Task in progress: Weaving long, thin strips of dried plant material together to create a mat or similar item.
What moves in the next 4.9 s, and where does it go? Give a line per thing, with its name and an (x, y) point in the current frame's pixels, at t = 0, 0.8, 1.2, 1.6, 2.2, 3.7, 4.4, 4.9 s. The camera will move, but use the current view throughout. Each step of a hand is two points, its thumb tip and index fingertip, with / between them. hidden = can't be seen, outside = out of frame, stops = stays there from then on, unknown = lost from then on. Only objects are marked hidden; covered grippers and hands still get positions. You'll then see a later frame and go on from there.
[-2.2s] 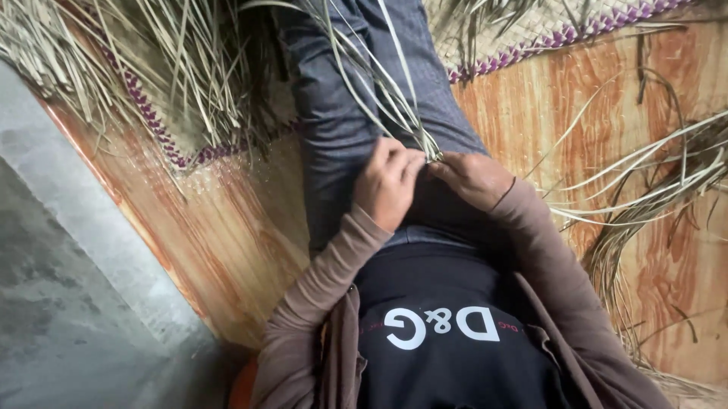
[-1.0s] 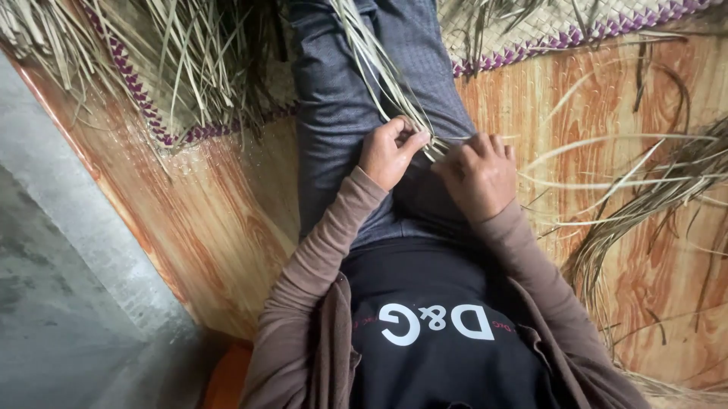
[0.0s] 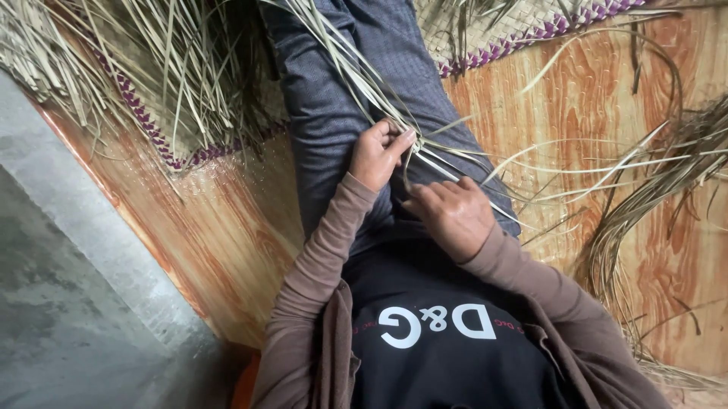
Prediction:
bunch of partly woven dried strips: (416, 142) (420, 142) (419, 144) (422, 146) (423, 145) (462, 159) (431, 146) (429, 148)
left hand: (414, 134)/(411, 136) (409, 144)/(410, 136) (414, 149)/(411, 143) (418, 146)/(411, 147) (421, 143)/(413, 149) (459, 170)/(467, 168) (407, 138)/(412, 137) (416, 164)/(402, 167)
right hand: (410, 201)/(417, 192) (448, 156)/(449, 134) (424, 153)/(426, 141) (433, 146)/(437, 141) (424, 174)/(443, 133) (458, 163)/(442, 165) (427, 169)/(437, 148) (430, 159)/(437, 144)

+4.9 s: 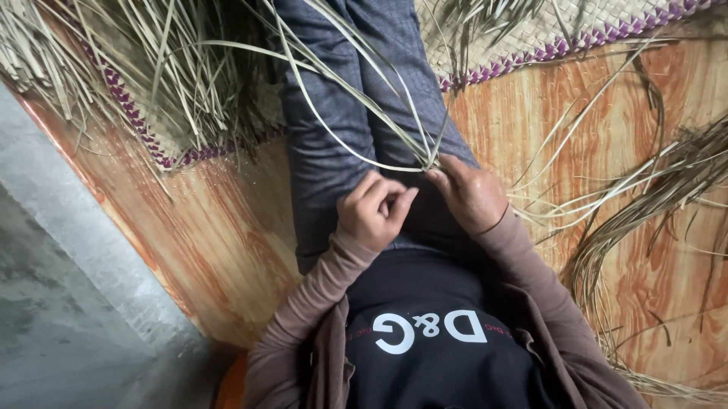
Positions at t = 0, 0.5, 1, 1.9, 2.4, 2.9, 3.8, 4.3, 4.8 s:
left hand: (419, 189)/(404, 191) (337, 31)/(358, 38) (327, 6)/outside (416, 148)/(409, 154) (417, 148)/(408, 153) (414, 145)/(409, 156) (419, 150)/(417, 161) (426, 158)/(413, 162) (421, 152)/(413, 151)
right hand: (431, 178)/(438, 162) (433, 170)/(450, 174) (429, 165)/(441, 167) (428, 169)/(427, 161) (430, 168)/(433, 162) (425, 179)/(434, 180) (426, 179)/(442, 164) (430, 171)/(443, 172) (427, 187)/(430, 177)

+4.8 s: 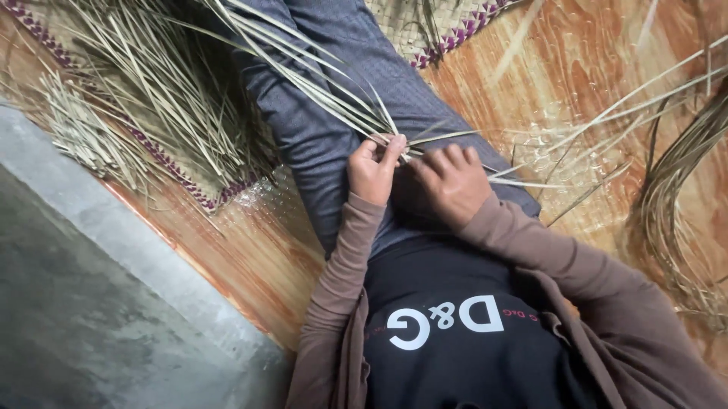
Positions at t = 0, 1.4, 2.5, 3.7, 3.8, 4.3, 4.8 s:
bunch of partly woven dried strips: (402, 148) (401, 145) (392, 131) (386, 105) (383, 113) (385, 121) (385, 121)
single dried plant strip: hidden hidden hidden (454, 116) (438, 119) (416, 97) (403, 109)
left hand: (405, 140)/(400, 142) (415, 143)/(403, 145) (400, 130)/(391, 130) (449, 139)/(438, 139) (427, 140)/(416, 143) (341, 144)/(339, 150) (392, 128)/(389, 131)
right hand: (411, 172)/(411, 161) (409, 165)/(422, 149) (575, 19)/outside (460, 133)/(464, 128) (458, 119)/(466, 114) (504, 41)/(516, 45) (446, 81)/(446, 64)

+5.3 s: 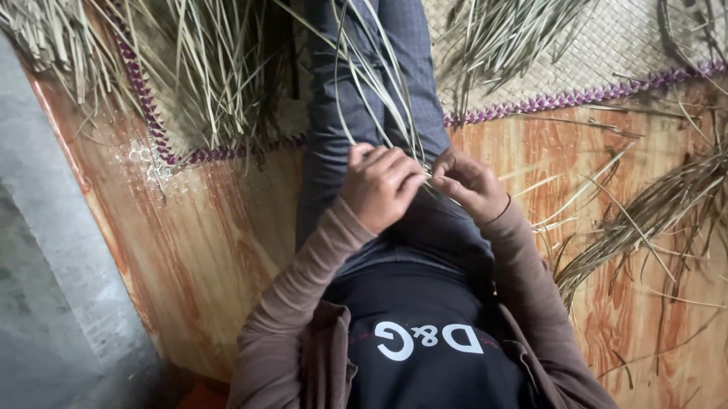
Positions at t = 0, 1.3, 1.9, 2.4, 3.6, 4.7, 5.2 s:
bunch of partly woven dried strips: (422, 170) (408, 167) (406, 168) (409, 166) (405, 162) (410, 166) (409, 159)
single dried plant strip: (430, 175) (343, 178) (347, 194) (351, 210) (345, 214) stops
left hand: (421, 173)/(416, 172) (402, 174)/(402, 165) (395, 181)/(395, 170) (405, 170)/(408, 167) stops
right hand: (436, 182)/(437, 182) (416, 172)/(420, 163) (412, 173)/(415, 161) (415, 171)/(417, 160) (401, 159)/(396, 153) (416, 173)/(424, 167) (410, 169)/(416, 164)

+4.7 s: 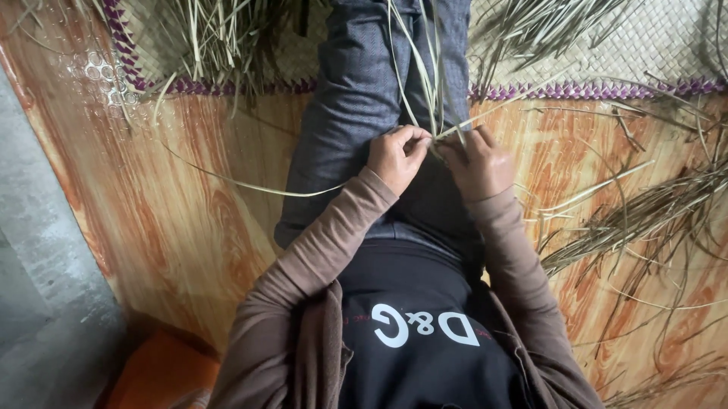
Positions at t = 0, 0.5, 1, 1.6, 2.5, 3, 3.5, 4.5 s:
bunch of partly woven dried strips: (436, 140) (436, 131) (433, 140) (430, 141) (432, 148) (426, 149) (427, 152) (439, 151)
left hand: (427, 142)/(428, 140) (431, 143)/(431, 142) (423, 145)/(423, 144) (424, 142)/(421, 147) (424, 144)/(421, 145) (421, 146)/(418, 138) (424, 150)/(424, 143) (452, 158)/(448, 156)
right hand: (441, 148)/(452, 143) (436, 144)/(441, 139) (641, 94)/(606, 86) (441, 140)/(452, 146) (432, 172)/(457, 138) (430, 176)/(441, 164) (425, 172)/(434, 161) (428, 163)/(428, 162)

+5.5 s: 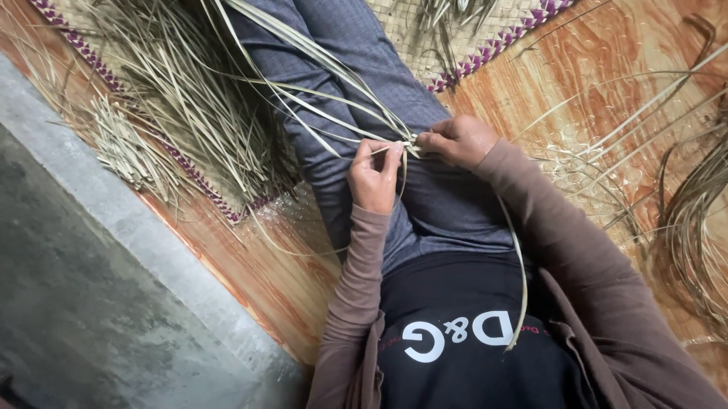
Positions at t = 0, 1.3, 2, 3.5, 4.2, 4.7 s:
left hand: (401, 147)/(396, 149) (394, 161)/(388, 162) (408, 149)/(399, 150) (406, 150)/(401, 156) stops
right hand: (418, 141)/(433, 159) (414, 147)/(427, 149) (422, 146)/(430, 132) (434, 145)/(433, 128) (415, 150)/(430, 147) (407, 186)/(413, 172)

